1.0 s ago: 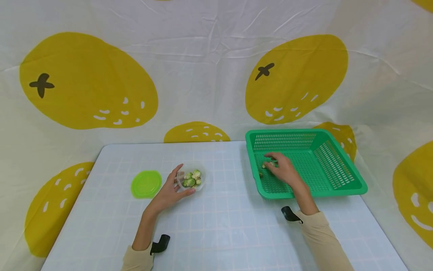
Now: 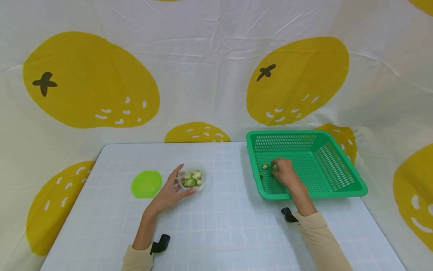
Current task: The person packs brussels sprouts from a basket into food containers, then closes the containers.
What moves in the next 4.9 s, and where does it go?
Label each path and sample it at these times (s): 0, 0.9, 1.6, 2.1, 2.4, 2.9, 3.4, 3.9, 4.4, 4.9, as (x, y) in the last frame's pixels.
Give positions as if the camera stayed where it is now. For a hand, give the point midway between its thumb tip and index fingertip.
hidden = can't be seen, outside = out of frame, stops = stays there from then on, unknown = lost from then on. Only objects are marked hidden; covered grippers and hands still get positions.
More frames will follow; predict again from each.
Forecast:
pale green brussels sprout: (274, 167) (272, 167) (272, 157) (265, 152) (257, 151) (238, 152) (222, 159) (208, 170) (201, 176) (198, 180)
right hand: (274, 170) (273, 168) (273, 157) (266, 154) (257, 152) (238, 154) (222, 162) (207, 172) (200, 178) (197, 182)

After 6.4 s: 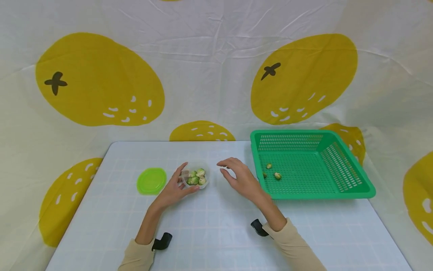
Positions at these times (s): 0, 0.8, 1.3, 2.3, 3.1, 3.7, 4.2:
green and white brussels sprout: (277, 175) hidden hidden hidden (276, 174) (277, 173) (274, 164)
right hand: (217, 169) (248, 158) (262, 158) (268, 166) (275, 175) (274, 175) (272, 165)

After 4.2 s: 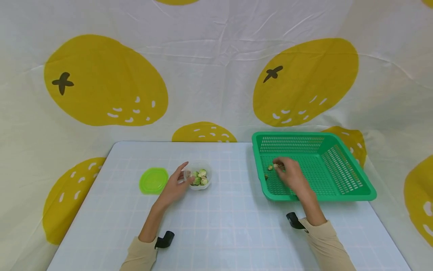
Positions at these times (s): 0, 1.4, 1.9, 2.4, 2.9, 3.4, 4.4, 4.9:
green and white brussels sprout: (275, 166) (247, 154) (231, 155) (216, 160) (207, 164) (201, 168) (198, 171) (198, 171)
right hand: (274, 166) (247, 155) (229, 156) (214, 161) (205, 165) (198, 168) (196, 172) (201, 173)

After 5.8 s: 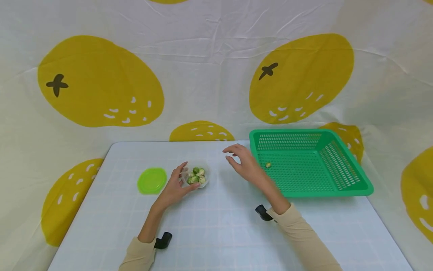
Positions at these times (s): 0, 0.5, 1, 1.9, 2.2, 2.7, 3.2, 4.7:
small yellow-green brussels sprout: (268, 165) (268, 165) (268, 165) (268, 165) (268, 165) (268, 165) (266, 165) (267, 144)
right hand: (224, 157) (243, 149) (257, 147) (263, 157) (263, 161) (265, 165) (266, 167) (268, 144)

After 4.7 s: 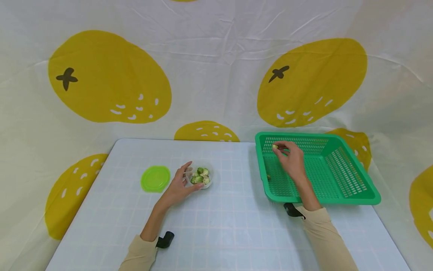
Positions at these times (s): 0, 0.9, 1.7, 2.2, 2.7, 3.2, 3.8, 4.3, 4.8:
small yellow-green brussels sprout: (275, 147) (257, 150) (234, 155) (223, 160) (214, 163) (211, 169) (207, 172) stops
right hand: (274, 147) (256, 150) (232, 157) (220, 161) (213, 165) (209, 169) (205, 174) stops

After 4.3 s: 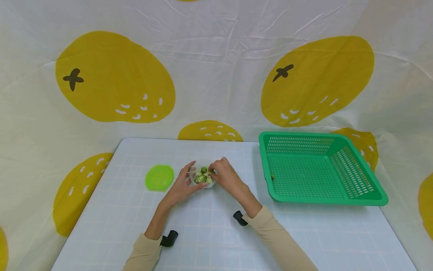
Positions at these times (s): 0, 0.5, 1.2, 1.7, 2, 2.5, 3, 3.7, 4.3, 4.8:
right hand: (207, 175) (209, 174) (220, 168) (234, 161) (242, 160) (257, 157) (269, 158) (270, 172) (270, 178) (272, 180)

